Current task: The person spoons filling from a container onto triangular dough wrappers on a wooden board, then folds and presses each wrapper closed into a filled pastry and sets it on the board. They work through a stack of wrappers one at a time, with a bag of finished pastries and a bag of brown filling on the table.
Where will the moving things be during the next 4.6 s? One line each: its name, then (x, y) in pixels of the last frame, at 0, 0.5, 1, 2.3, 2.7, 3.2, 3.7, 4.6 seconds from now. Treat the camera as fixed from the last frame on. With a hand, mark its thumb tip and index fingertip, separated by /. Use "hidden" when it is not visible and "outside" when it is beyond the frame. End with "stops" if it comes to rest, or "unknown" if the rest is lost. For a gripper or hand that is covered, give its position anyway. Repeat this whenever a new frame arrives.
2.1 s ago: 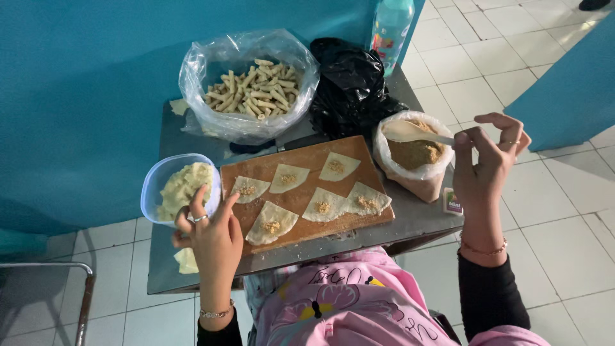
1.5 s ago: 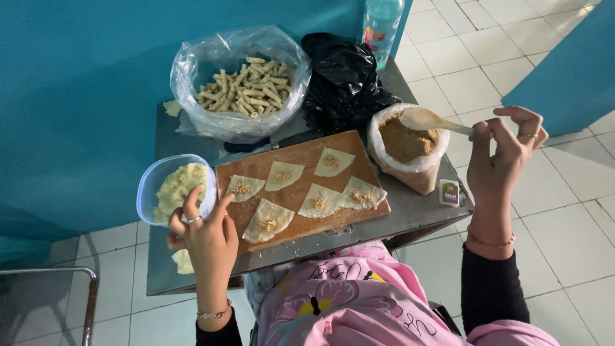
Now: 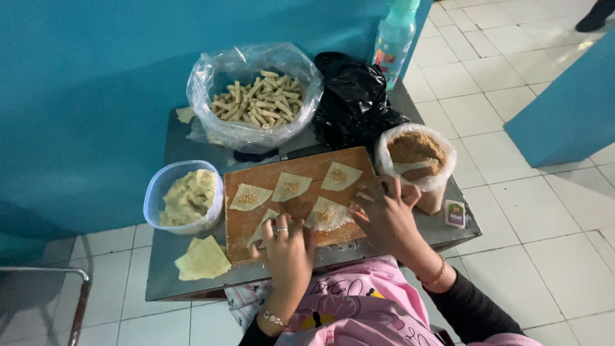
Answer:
left hand: (313, 228)/(299, 222) (312, 228)/(300, 221) (310, 228)/(304, 224) (324, 226)/(322, 223) (324, 225)/(326, 210) (325, 226)/(324, 214) (332, 240)/(327, 222) (328, 230)/(330, 220)
right hand: (351, 215)/(353, 198) (346, 217)/(347, 207) (341, 219)/(343, 203) (343, 220)/(336, 195) (343, 225)/(336, 201) (342, 228)/(334, 203) (339, 226)/(328, 202) (335, 221)/(325, 198)

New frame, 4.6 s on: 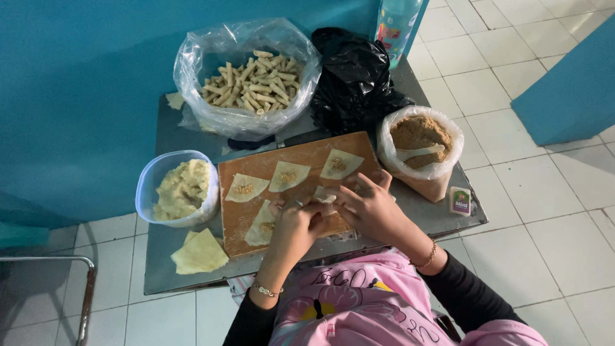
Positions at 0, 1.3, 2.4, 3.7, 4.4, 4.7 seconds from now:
left hand: (328, 218)/(330, 208) (326, 208)/(323, 204) (328, 213)/(321, 208) (321, 207)/(320, 195) (313, 205)/(314, 192) (312, 204)/(312, 187)
right hand: (335, 209)/(324, 186) (350, 227)/(342, 181) (351, 219)/(341, 191) (338, 210)/(325, 199) (336, 210)/(322, 191) (335, 205)/(322, 185)

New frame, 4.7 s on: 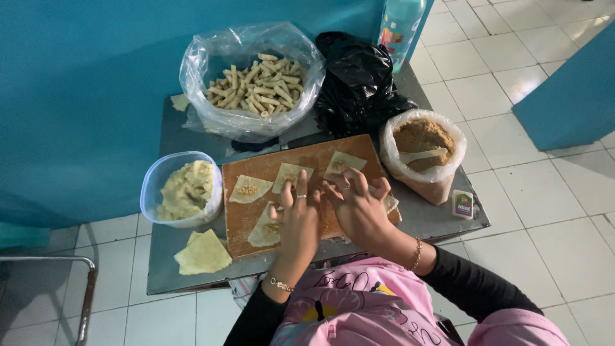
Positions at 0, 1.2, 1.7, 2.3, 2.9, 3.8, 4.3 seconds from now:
filled dough wrapper: (323, 190) (270, 153) hidden hidden hidden hidden hidden
filled dough wrapper: (266, 227) (266, 227) (266, 227) (272, 219) stops
left hand: (314, 206)/(315, 190) (246, 242)/(241, 235) (259, 239)/(250, 236) (274, 225)/(269, 219) (284, 237)/(276, 228) (274, 227)/(272, 226) (275, 225)/(271, 220)
right hand: (338, 208)/(325, 187) (283, 171)/(269, 149) (305, 223)/(306, 209) (292, 226)/(297, 211) (291, 230)/(285, 202) (288, 224)/(284, 206) (293, 224)/(288, 221)

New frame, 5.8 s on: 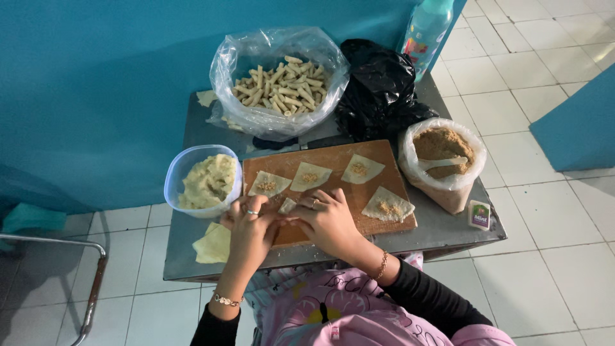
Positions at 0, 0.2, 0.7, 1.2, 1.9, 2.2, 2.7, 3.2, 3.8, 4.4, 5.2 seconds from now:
filled dough wrapper: (287, 209) (287, 208) (288, 205) (287, 204) (282, 199) (280, 198) (302, 140) hidden hidden hidden hidden
left hand: (279, 225)/(282, 218) (278, 225)/(280, 218) (273, 225)/(278, 211) (275, 224)/(276, 211) (269, 226)/(270, 227) (267, 208)/(273, 187) (271, 212)/(272, 198) (369, 218)/(356, 207) (374, 213)/(380, 193) (383, 216)/(391, 197) (386, 221)/(381, 208)
right hand: (297, 223)/(292, 215) (297, 223)/(291, 216) (298, 218)/(289, 210) (298, 216)/(289, 206) (301, 214)/(288, 200) (298, 206)/(289, 195) (296, 144)/(304, 120) (414, 207)/(413, 195) (403, 210)/(407, 195) (400, 215)/(415, 181) (399, 211)/(390, 192)

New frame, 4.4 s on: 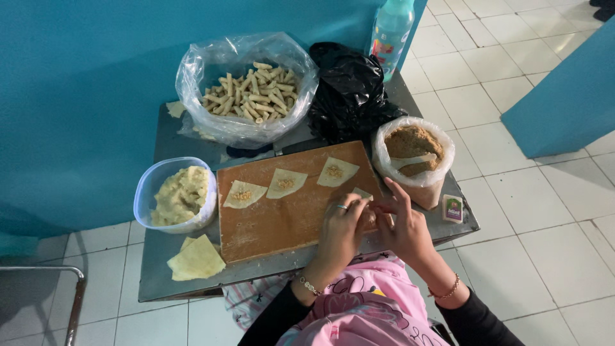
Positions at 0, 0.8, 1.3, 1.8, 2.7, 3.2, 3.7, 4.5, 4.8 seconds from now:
filled dough wrapper: (364, 201) (362, 199) (359, 199) (360, 197) (359, 197) (358, 196) (356, 194) (339, 219) (247, 92)
left hand: (363, 216)/(369, 196) (367, 220)/(361, 208) (357, 207)/(352, 193) (359, 214)/(355, 206) (350, 208)/(349, 202) (348, 220)/(344, 224) (345, 215)/(344, 211) (297, 193)/(296, 185) (314, 187)/(306, 183)
right hand: (379, 213)/(391, 179) (378, 210)/(368, 191) (371, 207)/(371, 202) (370, 216)/(367, 207) (370, 211)/(361, 203) (372, 210)/(364, 198) (369, 211)/(359, 191) (347, 216)/(342, 214) (297, 130)/(280, 92)

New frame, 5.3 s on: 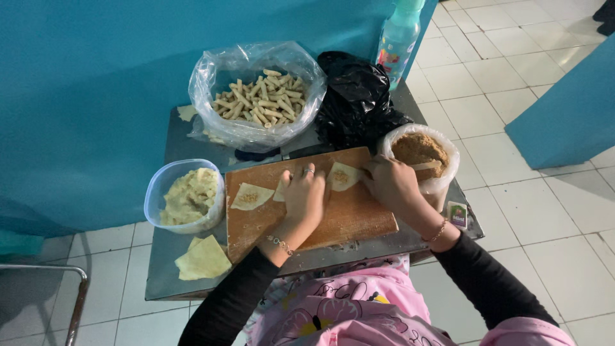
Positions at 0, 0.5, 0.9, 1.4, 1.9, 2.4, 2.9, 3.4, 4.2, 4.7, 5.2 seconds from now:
left hand: (318, 179)/(318, 179) (323, 184)/(330, 162) (333, 177)/(330, 163) (330, 178)/(327, 166) (331, 178)/(331, 163) (345, 180)/(342, 161) (339, 193)/(340, 173) (338, 182)/(339, 177) (329, 181)/(331, 179) (335, 174)/(333, 171) (327, 182)/(325, 183)
right hand: (362, 174)/(366, 169) (357, 175)/(360, 167) (352, 175)/(337, 165) (354, 180)/(336, 170) (355, 182)/(342, 172) (352, 176)/(354, 153) (353, 183)/(341, 152) (350, 183)/(344, 147) (354, 180)/(342, 177) (344, 178)/(344, 174) (350, 176)/(342, 173)

